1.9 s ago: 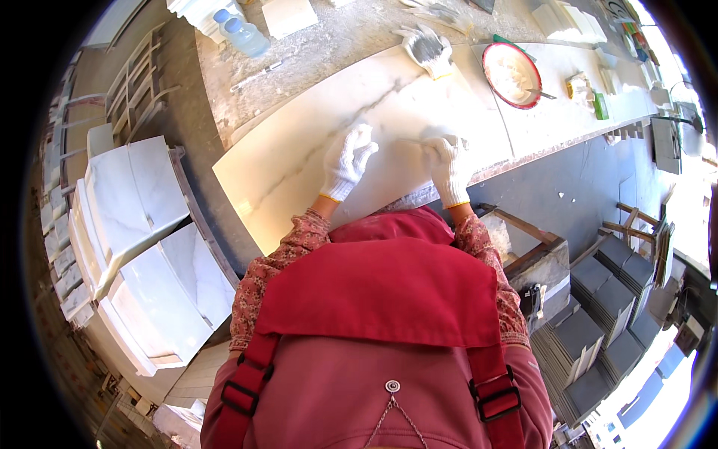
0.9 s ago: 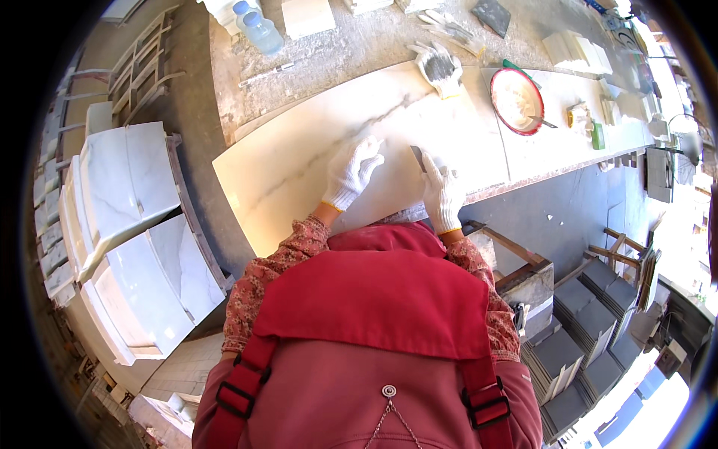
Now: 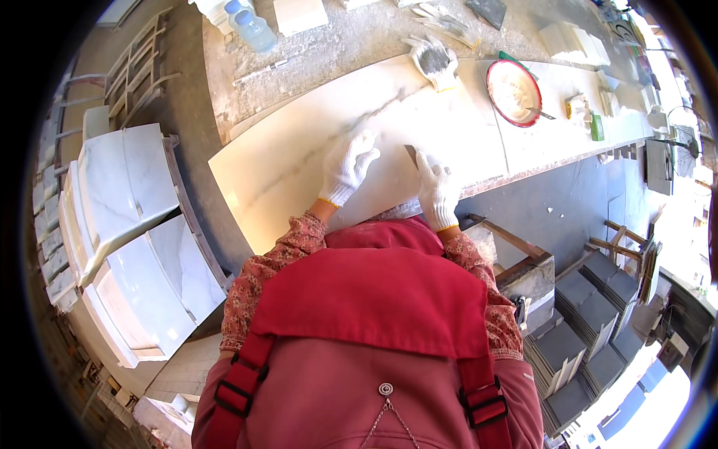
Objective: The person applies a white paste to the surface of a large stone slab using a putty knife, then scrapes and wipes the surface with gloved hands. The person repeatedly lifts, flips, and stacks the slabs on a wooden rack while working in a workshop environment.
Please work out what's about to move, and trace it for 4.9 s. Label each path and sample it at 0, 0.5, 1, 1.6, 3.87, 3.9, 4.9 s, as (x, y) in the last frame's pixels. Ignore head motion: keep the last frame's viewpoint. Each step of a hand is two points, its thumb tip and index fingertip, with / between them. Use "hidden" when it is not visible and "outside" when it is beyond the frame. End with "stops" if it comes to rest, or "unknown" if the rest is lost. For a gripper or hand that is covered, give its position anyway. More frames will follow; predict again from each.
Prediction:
flat metal scraper blade: (412, 156) (412, 158) (410, 156) (399, 166) (527, 122) stops
small white glue bottle: (368, 138) (361, 138) (345, 135) (347, 138) (500, 68) stops
left hand: (374, 152)/(364, 136) (369, 149)/(358, 134) (349, 144)/(341, 137) (352, 144)/(343, 136) (505, 95)/(495, 70) (504, 110)/(493, 80) (365, 159)/(351, 130)
right hand: (426, 175)/(419, 154) (417, 178)/(411, 168) (415, 161)/(409, 151) (417, 172)/(407, 163) (540, 120)/(547, 114) (540, 118)/(546, 112) (432, 63)/(439, 52)

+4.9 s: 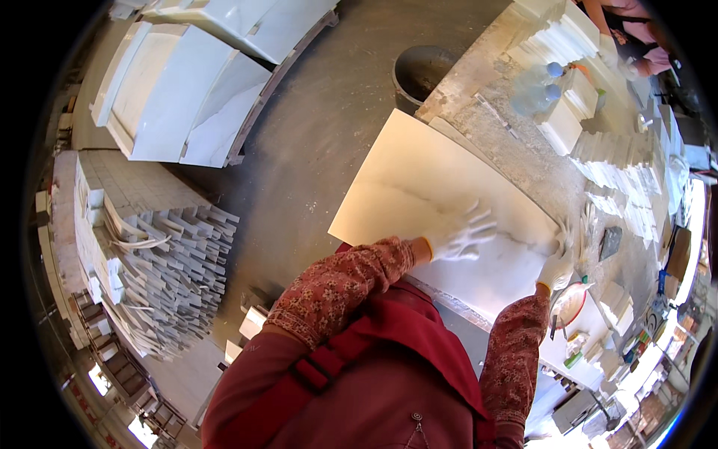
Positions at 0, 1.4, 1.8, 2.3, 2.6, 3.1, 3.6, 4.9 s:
stained spare work glove: (562, 241) (378, 343) (400, 336) (420, 344) (431, 354) (481, 360) (504, 255) (453, 193)
left hand: (475, 252)/(491, 228) (444, 261)/(469, 251) (442, 208)/(464, 191) (536, 269)/(551, 257) (465, 330)/(485, 324) (326, 109)/(307, 92) (342, 138)/(340, 145) (370, 148)/(368, 139)
right hand: (559, 244)/(567, 242) (380, 349)/(378, 341) (402, 343)/(402, 335) (422, 352)/(421, 344) (433, 361)/(431, 354) (481, 372)/(478, 363) (509, 292)/(519, 290) (465, 220)/(474, 194)

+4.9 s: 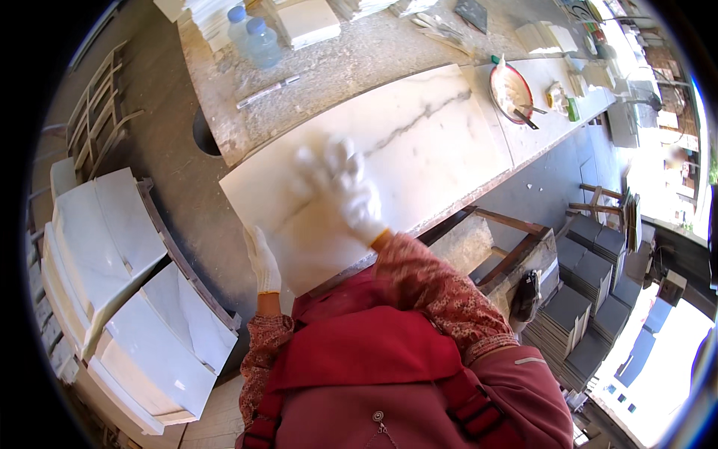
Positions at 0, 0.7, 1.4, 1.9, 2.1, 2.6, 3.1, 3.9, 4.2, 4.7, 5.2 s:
flat metal scraper blade: (526, 119) (526, 119) (526, 119) (526, 119) (526, 119) (526, 119) (526, 119) (526, 119) (526, 119) (522, 109) (509, 110)
small white glue bottle: (500, 70) (500, 70) (500, 70) (500, 70) (500, 70) (500, 70) (500, 70) (491, 72) (499, 85) (428, 123) (421, 117)
stained spare work glove: (328, 168) (295, 220) (422, 177) (508, 152) (469, 143) (426, 69) (451, 23) stops
left hand: (254, 229)/(249, 221) (242, 227)/(250, 221) (247, 238)/(251, 231) (248, 242)/(243, 238) (261, 232)/(233, 235) (350, 183)/(326, 168) (352, 183)/(329, 167) (361, 189)/(339, 175) (451, 156)/(422, 128) (428, 137)/(418, 118) (423, 125)/(412, 114)
right hand: (358, 171)/(334, 151) (314, 229)/(302, 213) (422, 195)/(411, 173) (496, 166)/(500, 147) (471, 169)/(469, 154) (447, 65)/(431, 70) (458, 79)/(447, 82) (492, 64)/(492, 65) (494, 84)/(493, 80) (519, 115)/(524, 104) (523, 115)/(522, 119)

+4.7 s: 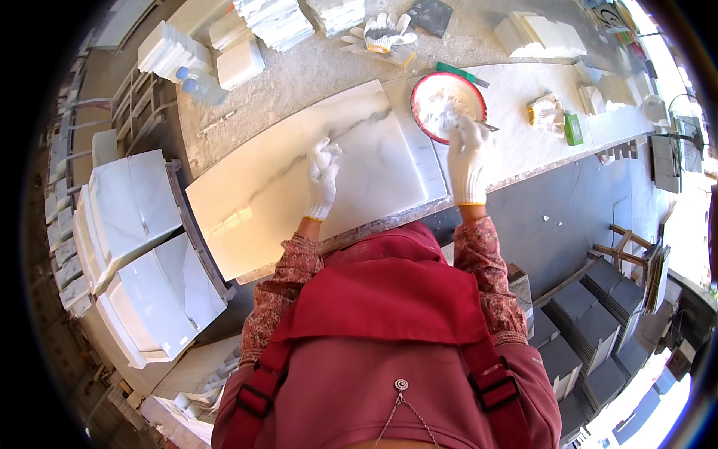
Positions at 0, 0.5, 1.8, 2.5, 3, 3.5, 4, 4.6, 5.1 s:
flat metal scraper blade: (462, 127) (465, 128) (453, 126) (422, 191) (419, 188) (421, 177) (461, 205) (456, 203) (455, 201)
small white glue bottle: (331, 149) (334, 142) (332, 140) (355, 158) (362, 170) (382, 180) (391, 182) stops
left hand: (340, 161)/(331, 142) (344, 148)/(334, 137) (346, 148)/(336, 136) (363, 171)/(354, 149) (371, 183)/(368, 164) (387, 188)/(393, 176) (391, 185)/(400, 181) stops
right hand: (448, 135)/(457, 122) (476, 135)/(477, 140) (464, 133)/(461, 134) (435, 201)/(436, 198) (429, 197)/(433, 195) (435, 185)/(438, 187) (469, 215)/(466, 217) (466, 213)/(463, 215) (465, 212)/(461, 213)

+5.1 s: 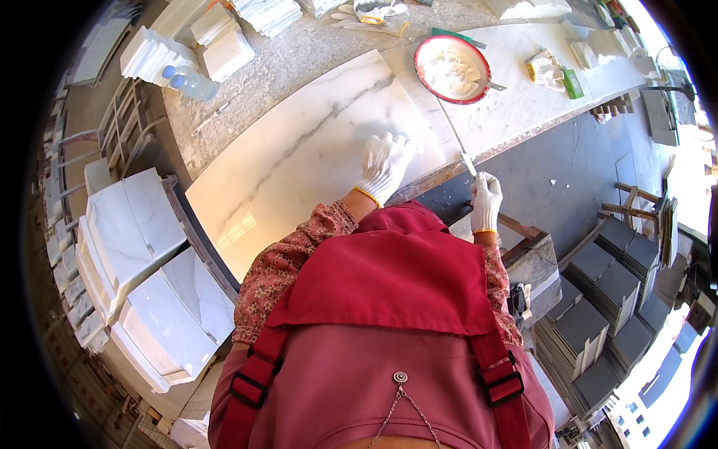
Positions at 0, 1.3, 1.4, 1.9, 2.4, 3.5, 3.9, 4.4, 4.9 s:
flat metal scraper blade: (469, 165) (448, 88) (449, 86) (438, 138) (430, 172) (428, 151) (464, 168) (461, 167) (472, 167)
small white glue bottle: (407, 147) (362, 127) (363, 127) (361, 127) (358, 128) (382, 155) (392, 156) (394, 155) (395, 80)
left hand: (407, 150)/(413, 148) (378, 140)/(366, 123) (379, 140)/(366, 123) (378, 139)/(364, 122) (378, 141)/(365, 123) (391, 163)/(395, 153) (394, 161)/(399, 156) (394, 161)/(399, 153) (401, 96)/(399, 86)
right hand: (481, 173)/(478, 176) (460, 90)/(459, 95) (461, 90)/(459, 94) (454, 143)/(451, 148) (443, 178)/(442, 179) (443, 157)/(446, 161) (475, 176)/(473, 180) (473, 175)/(470, 178) (475, 180)/(475, 173)

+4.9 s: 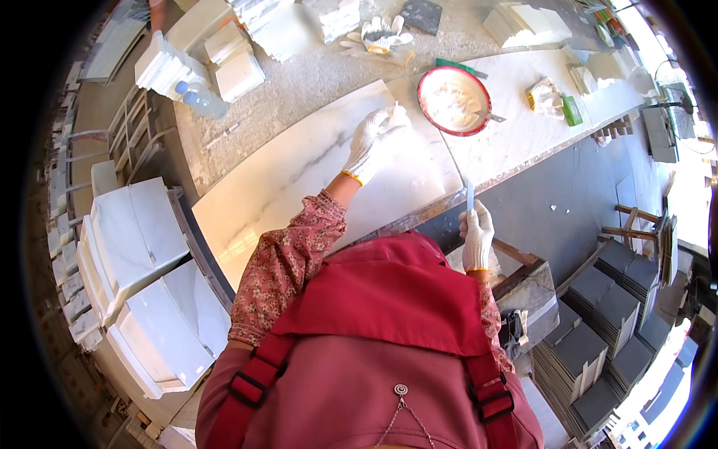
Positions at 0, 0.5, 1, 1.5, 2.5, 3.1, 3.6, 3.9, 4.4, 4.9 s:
flat metal scraper blade: (470, 196) (469, 208) (428, 174) (411, 155) (418, 176) (421, 163) (422, 170) (418, 180) (414, 173) (415, 183)
small white glue bottle: (395, 116) (426, 69) stops
left hand: (403, 128)/(401, 117) (441, 75)/(435, 77) (362, 136)/(344, 119) (357, 156)/(345, 139) (351, 156)/(341, 139) stops
right hand: (472, 210)/(473, 202) (467, 218)/(466, 215) (447, 181)/(446, 178) (428, 161)/(428, 159) (428, 175)/(421, 175) (433, 180)/(429, 159) (434, 189)/(429, 164) (433, 200)/(426, 176) (429, 195)/(423, 169) (431, 205)/(422, 180)

